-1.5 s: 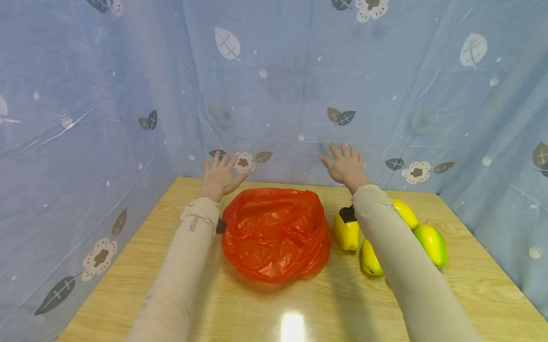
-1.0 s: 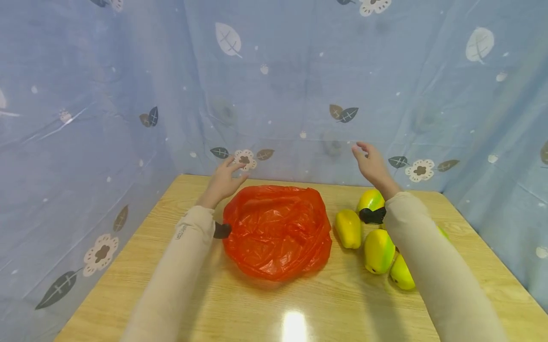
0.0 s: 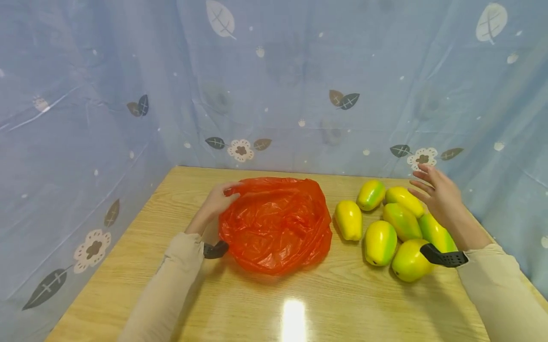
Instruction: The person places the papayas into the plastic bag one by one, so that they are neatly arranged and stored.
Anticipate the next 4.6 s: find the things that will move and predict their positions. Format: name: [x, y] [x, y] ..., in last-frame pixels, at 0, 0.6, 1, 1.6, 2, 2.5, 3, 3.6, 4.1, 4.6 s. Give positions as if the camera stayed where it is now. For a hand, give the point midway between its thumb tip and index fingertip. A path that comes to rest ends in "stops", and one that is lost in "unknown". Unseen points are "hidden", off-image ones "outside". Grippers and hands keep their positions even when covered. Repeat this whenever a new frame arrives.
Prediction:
yellow papaya with a green stripe: [437, 233] [437, 233] [437, 233] [436, 232] [436, 233] [446, 221] [421, 201] [390, 176] [347, 173] [308, 177]
right hand: [427, 166] [473, 200] [476, 214] [451, 225] [451, 226] [464, 215] unknown

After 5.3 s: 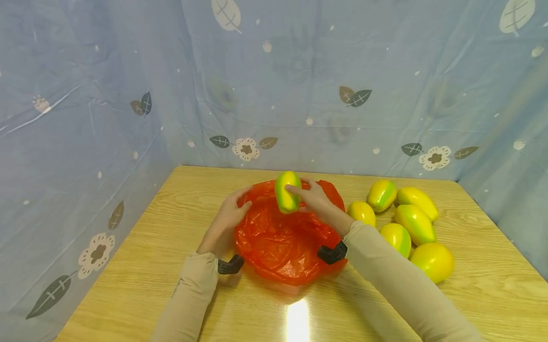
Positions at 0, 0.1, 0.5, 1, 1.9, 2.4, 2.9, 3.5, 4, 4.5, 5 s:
yellow papaya with a green stripe: [288, 192] [285, 193] [276, 202] [268, 209] [266, 213] stops
right hand: [294, 183] [292, 184] [282, 193] [273, 200] [271, 202] [271, 202] [284, 191] [310, 176] [342, 168] [384, 172] [422, 183]

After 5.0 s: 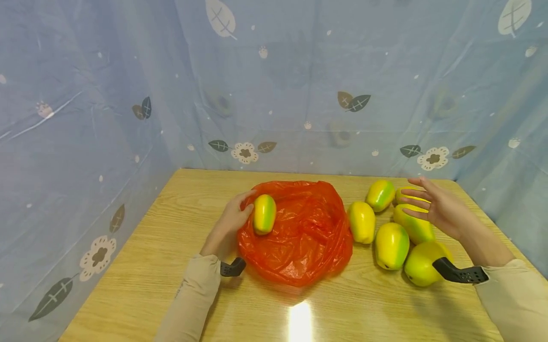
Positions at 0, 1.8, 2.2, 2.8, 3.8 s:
right hand: [419, 182] [468, 248] unknown

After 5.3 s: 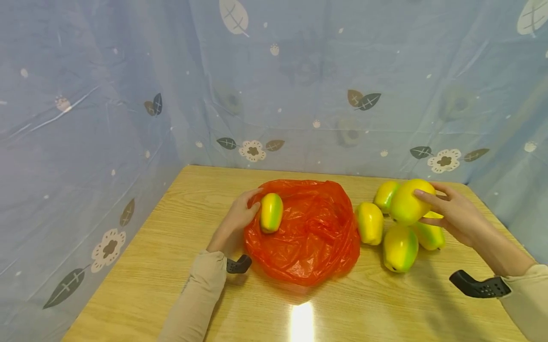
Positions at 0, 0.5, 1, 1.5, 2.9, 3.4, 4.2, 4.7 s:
plump mostly yellow papaya: [412, 201] [388, 194] [362, 194] [336, 195] [296, 211] [295, 216] stops
right hand: [427, 188] [401, 179] [371, 179] [344, 181] [299, 197] [298, 202] [330, 181] [382, 174]

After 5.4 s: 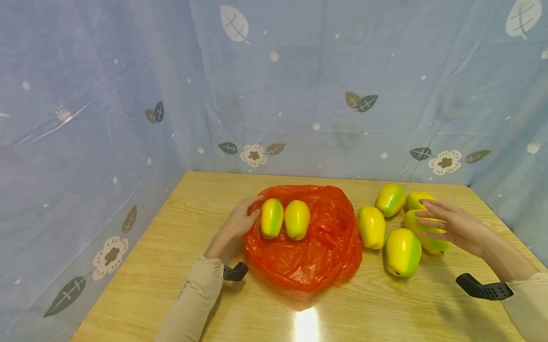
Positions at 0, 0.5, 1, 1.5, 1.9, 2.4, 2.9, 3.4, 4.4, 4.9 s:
yellow papaya with a green side: [403, 253] [403, 253] [403, 253] [403, 253] [405, 253] [403, 253] [412, 243] [406, 214] [352, 195] [327, 201]
right hand: [428, 205] [445, 229] [438, 242] [426, 243] [419, 240] [416, 241] [429, 231] [423, 201] [362, 181] [335, 187]

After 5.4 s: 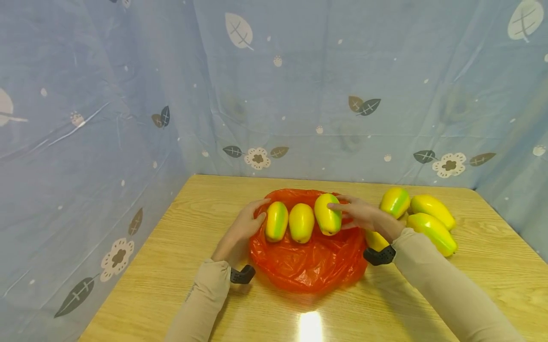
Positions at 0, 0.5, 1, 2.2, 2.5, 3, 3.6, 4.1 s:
right hand: [334, 201] [334, 207] [336, 207] [387, 192] [398, 197] [396, 209] [388, 215] [387, 215]

